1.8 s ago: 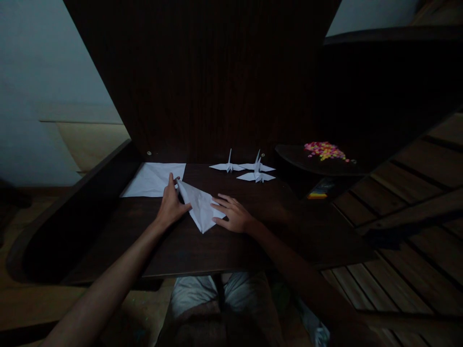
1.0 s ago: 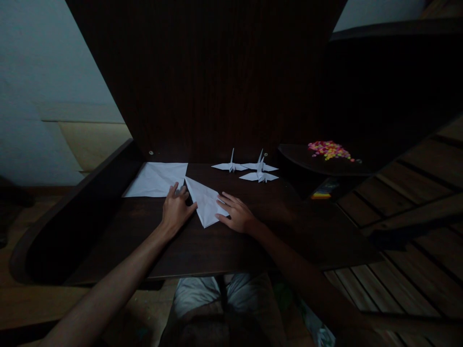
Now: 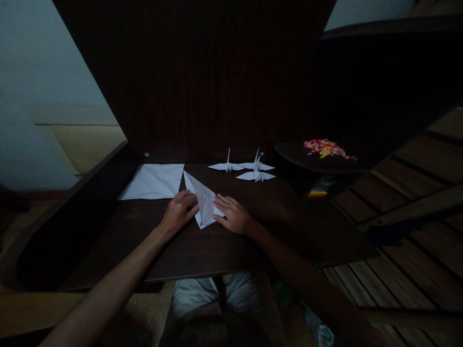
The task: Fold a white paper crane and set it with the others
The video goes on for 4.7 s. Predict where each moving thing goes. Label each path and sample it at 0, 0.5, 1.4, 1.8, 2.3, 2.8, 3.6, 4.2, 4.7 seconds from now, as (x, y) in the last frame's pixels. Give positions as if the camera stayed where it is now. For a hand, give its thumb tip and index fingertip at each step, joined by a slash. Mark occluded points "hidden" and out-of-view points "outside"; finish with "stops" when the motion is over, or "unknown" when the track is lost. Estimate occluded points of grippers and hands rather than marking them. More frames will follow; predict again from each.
left hand: (199, 206)/(202, 203) (198, 213)/(206, 212) (197, 211)/(203, 213) (202, 217)/(208, 211) (207, 213)/(205, 221) (206, 215)/(204, 219) (204, 223)/(217, 209) (212, 222)/(222, 215) (189, 205)/(193, 210)
right hand: (213, 218)/(211, 202) (211, 216)/(211, 202) (207, 228)/(204, 223) (212, 222)/(205, 223) (214, 218)/(211, 204) (213, 218)/(211, 201) (215, 217)/(214, 194) (218, 202)/(211, 195) (215, 213)/(209, 201)

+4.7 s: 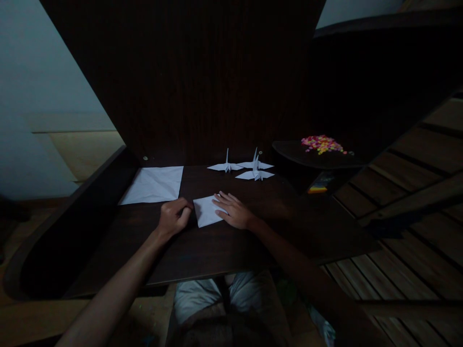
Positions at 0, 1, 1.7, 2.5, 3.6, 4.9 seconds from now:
left hand: (190, 206)/(195, 212) (208, 215)/(211, 203) (206, 223)/(214, 205) (199, 206)/(202, 196) (199, 206)/(208, 201) (213, 219)/(217, 215)
right hand: (216, 213)/(210, 202) (215, 206)/(207, 195) (218, 203)/(210, 194) (225, 204)/(218, 193) (218, 206)/(216, 204) (220, 204)/(210, 204)

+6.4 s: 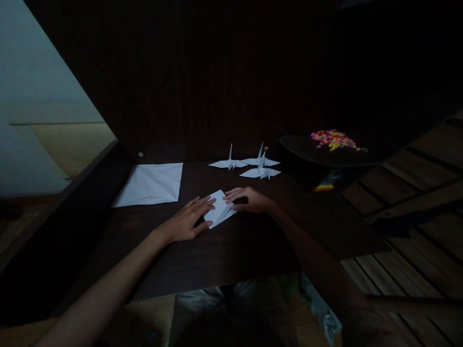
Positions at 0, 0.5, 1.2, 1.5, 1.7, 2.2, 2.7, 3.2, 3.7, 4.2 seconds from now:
left hand: (211, 224)/(217, 211) (215, 228)/(220, 211) (219, 225)/(221, 205) (217, 226)/(224, 209) (215, 225)/(223, 213) (215, 222)/(219, 214) (207, 218)/(217, 210) (204, 214)/(214, 213) (215, 228)/(216, 216) (210, 214)/(214, 210)
right hand: (232, 210)/(225, 206) (222, 201)/(224, 204) (221, 202)/(223, 204) (221, 202)/(222, 203) (225, 201)/(224, 202) (221, 206)/(220, 195) (222, 217)/(216, 206) (230, 211)/(216, 208) (224, 220)/(219, 212) (221, 212)/(220, 211)

